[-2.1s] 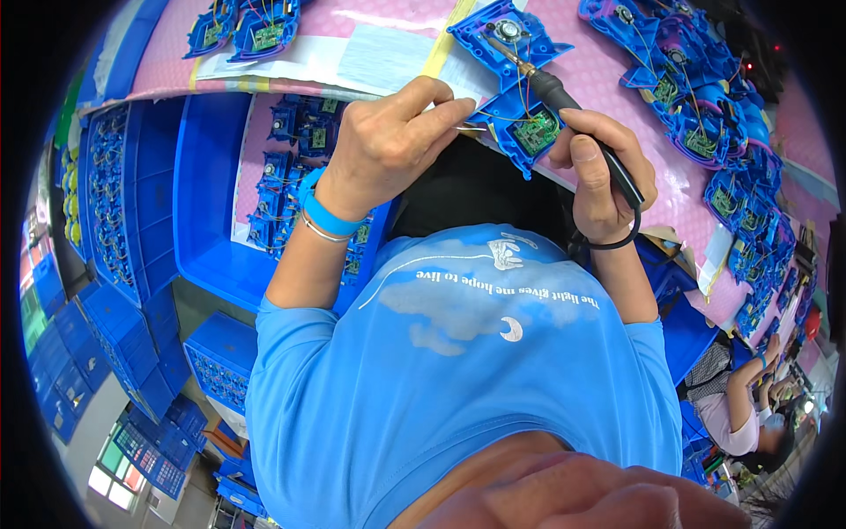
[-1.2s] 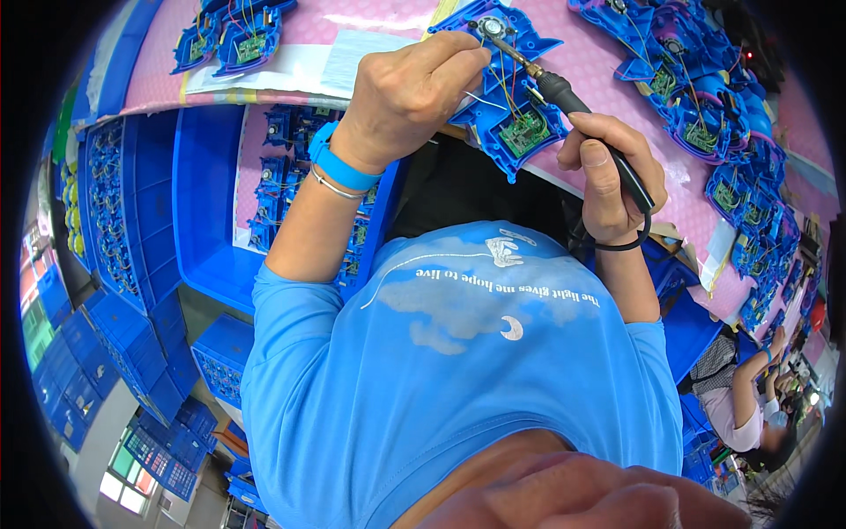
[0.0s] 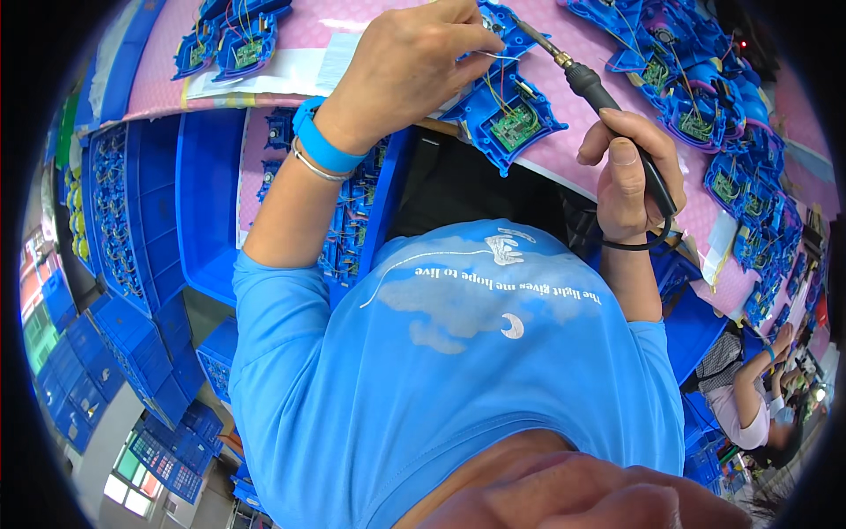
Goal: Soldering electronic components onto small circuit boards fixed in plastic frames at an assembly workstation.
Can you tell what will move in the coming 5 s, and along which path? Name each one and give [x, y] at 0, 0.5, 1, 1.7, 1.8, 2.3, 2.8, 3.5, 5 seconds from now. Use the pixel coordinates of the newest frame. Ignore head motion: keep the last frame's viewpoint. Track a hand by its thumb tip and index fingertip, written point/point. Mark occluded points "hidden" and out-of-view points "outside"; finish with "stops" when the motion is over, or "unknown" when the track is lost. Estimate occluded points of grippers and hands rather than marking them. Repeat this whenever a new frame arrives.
black-handled soldering iron: [598, 97] [614, 103] [606, 104] [576, 102] [560, 98] [536, 89] [540, 86] [572, 90] [702, 129]
blue plastic shell with circuit board: [500, 77] [502, 80] [494, 77] [273, 9] stops
left hand: [499, 59]/[509, 44] [501, 45]/[490, 45] [452, 66]/[471, 45] [435, 76]/[442, 60] [436, 76]/[442, 59] [440, 72]/[447, 54] [439, 71]/[445, 54] [438, 110]/[451, 79] [579, 33]/[608, 29]
right hand: [617, 144]/[607, 109] [634, 148]/[623, 118] [626, 157]/[616, 118] [596, 152]/[584, 123] [583, 142]/[570, 113] [552, 118]/[538, 92] [559, 120]/[547, 88] [591, 129]/[579, 101] [689, 100]/[697, 86]

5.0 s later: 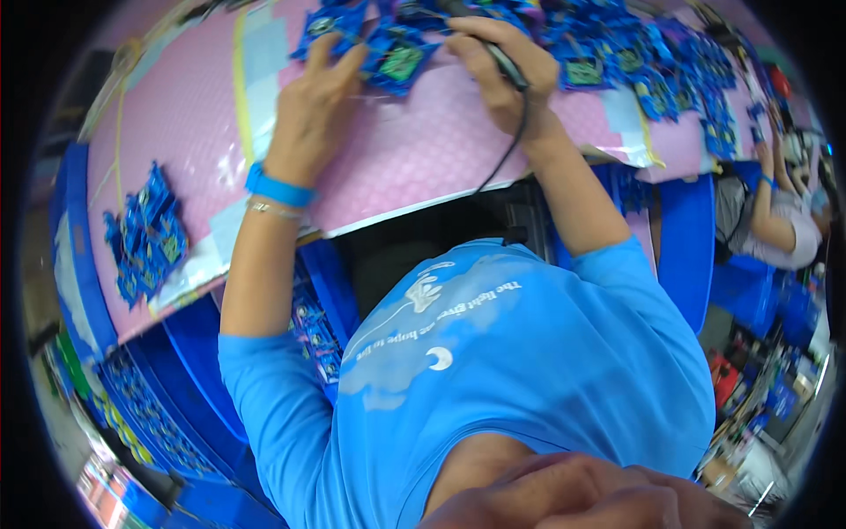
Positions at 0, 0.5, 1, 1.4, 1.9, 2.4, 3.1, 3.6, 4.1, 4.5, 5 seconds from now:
black-handled soldering iron: [492, 52] [435, 77] [401, 110] [383, 148] [371, 162] [371, 159] [361, 153] [361, 155] [357, 152] [363, 146] [356, 154]
blue plastic shell with circuit board: [366, 48] [337, 156] [341, 153] [331, 160] stops
left hand: [353, 76]/[366, 52] [332, 190]/[335, 155] [330, 196]/[318, 167] [283, 179]/[253, 155] [289, 179]/[256, 158] [290, 176]/[260, 158] [278, 183]/[248, 166] [280, 187]/[237, 158] [301, 212]/[299, 196] [302, 177]/[291, 167] [303, 182]/[294, 170]
right hand: [459, 42]/[451, 24] [422, 90]/[422, 73] [409, 148]/[390, 130] [410, 177]/[388, 162] [403, 191]/[383, 171] [402, 182]/[381, 165] [390, 171]/[372, 152] [387, 173]/[369, 154] [386, 169]/[369, 149] [394, 162]/[376, 145] [385, 166]/[367, 154]

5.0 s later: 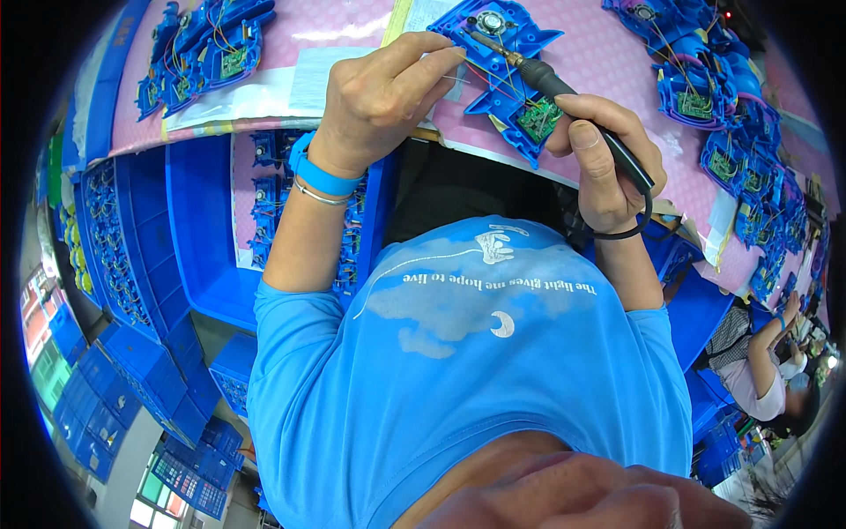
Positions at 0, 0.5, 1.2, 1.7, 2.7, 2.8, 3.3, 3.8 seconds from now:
black-handled soldering iron: [555, 91] [554, 92] [562, 92] [582, 99] [574, 97] [574, 96] [584, 99] [636, 89]
left hand: [448, 70]/[457, 53] [451, 63]/[456, 53] [445, 65]/[453, 53] [454, 77]/[464, 67] [475, 69]/[490, 52] [475, 69]/[490, 51] [473, 68]/[486, 50] [470, 73]/[483, 54]
right hand: [578, 125]/[564, 100] [575, 124]/[560, 98] [584, 131]/[571, 103] [603, 142]/[592, 114] [595, 131]/[583, 107] [595, 131]/[583, 107] [603, 138]/[592, 110] [635, 146]/[634, 107]

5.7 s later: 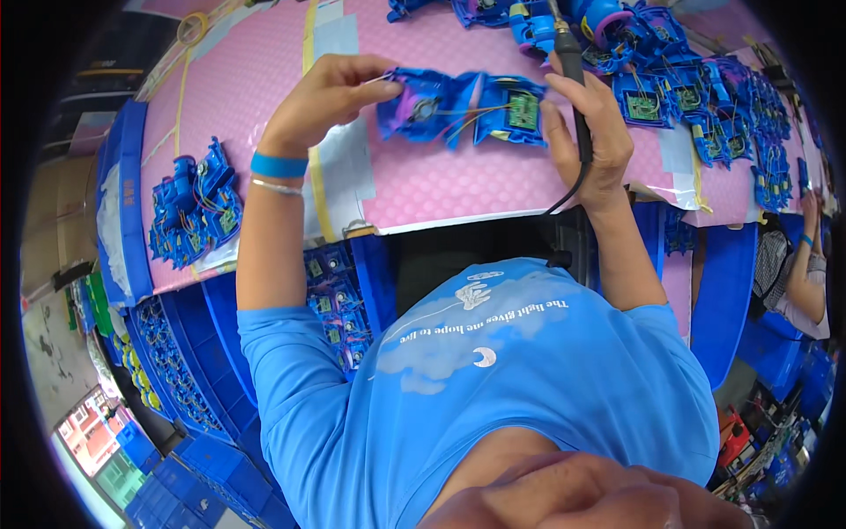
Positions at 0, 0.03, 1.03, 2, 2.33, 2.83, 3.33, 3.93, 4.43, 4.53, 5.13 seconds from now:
black-handled soldering iron: [572, 73] [566, 75] [450, 138] [432, 157] [431, 164] [431, 158] [431, 155] [417, 159] stops
blue plastic shell with circuit board: [463, 108] [453, 116] [387, 160] stops
left hand: [397, 83]/[406, 73] [385, 94]/[395, 83] [346, 176]/[345, 145] [344, 180]/[335, 187] [348, 179]/[340, 185] [351, 175]/[342, 179] [340, 179]/[333, 185] [344, 175]/[337, 179] [356, 193]/[353, 178] [356, 191]/[351, 177] [359, 179]/[351, 168]
right hand: [550, 103]/[555, 74] [540, 110]/[546, 79] [441, 208]/[432, 158] [455, 194]/[436, 167] [455, 193]/[437, 173] [453, 182]/[439, 164] [457, 179]/[440, 160] [439, 181]/[424, 164] [434, 180]/[421, 162] [436, 178]/[424, 161] [440, 175]/[426, 156]

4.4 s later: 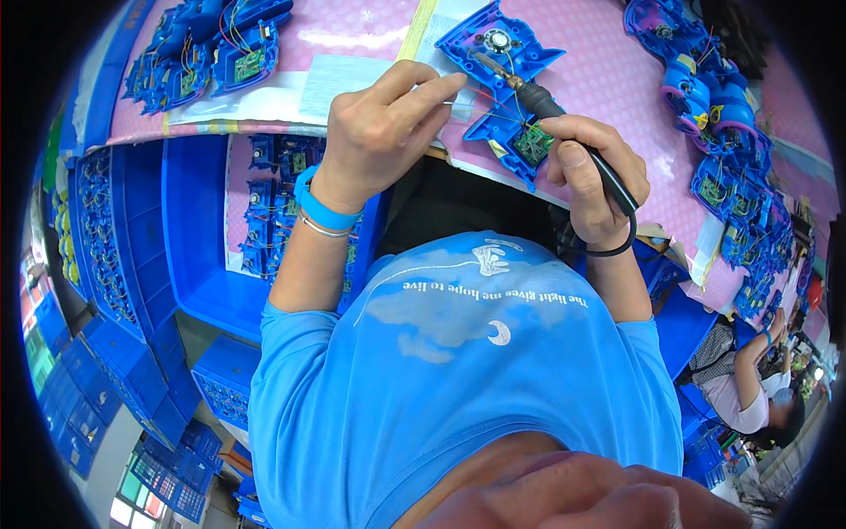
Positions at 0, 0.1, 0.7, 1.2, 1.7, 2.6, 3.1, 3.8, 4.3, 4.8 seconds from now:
black-handled soldering iron: [553, 115] [553, 114] [560, 113] [552, 111] [558, 115] [560, 117] [568, 126] [553, 114] stops
left hand: [437, 102]/[457, 85] [438, 99]/[453, 82] [452, 89]/[462, 74] [452, 83]/[458, 71] [445, 84]/[454, 71] [443, 84]/[456, 68] [440, 83]/[456, 67] [447, 83]/[457, 67] [452, 90]/[464, 75] [456, 89]/[466, 73]
right hand: [566, 147]/[550, 118] [570, 146]/[553, 118] [579, 147]/[559, 117] [568, 138]/[549, 117] [572, 144]/[555, 122] [574, 150]/[559, 125] [581, 160]/[565, 136] [563, 139]/[544, 119] stops

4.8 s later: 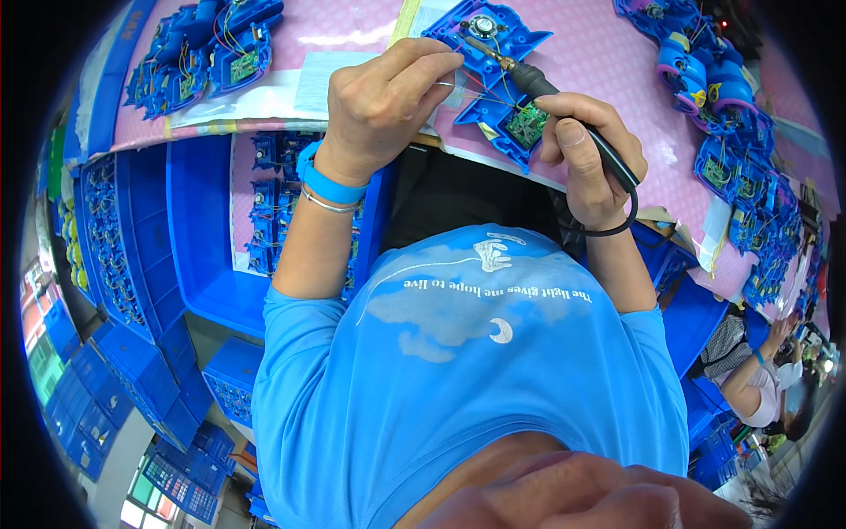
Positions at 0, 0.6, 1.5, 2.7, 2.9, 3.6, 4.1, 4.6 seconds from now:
black-handled soldering iron: [547, 94] [547, 93] [561, 103] [569, 94] [575, 97] [623, 103] [673, 128] [720, 106]
blue plastic shell with circuit board: [500, 79] [500, 79] [500, 79] [500, 79] [500, 79] [500, 79] [443, 44] outside
left hand: [448, 78]/[456, 61] [443, 73]/[452, 55] [438, 82]/[449, 67] [467, 71]/[476, 57] [470, 72]/[475, 56] [460, 86]/[467, 65] [384, 40]/[413, 35] outside
right hand: [560, 122]/[542, 102] [559, 121]/[541, 101] [577, 139]/[558, 113] [592, 126]/[568, 101] [601, 133]/[577, 106] [663, 172]/[623, 114] [702, 184]/[672, 129] [712, 131]/[707, 103]

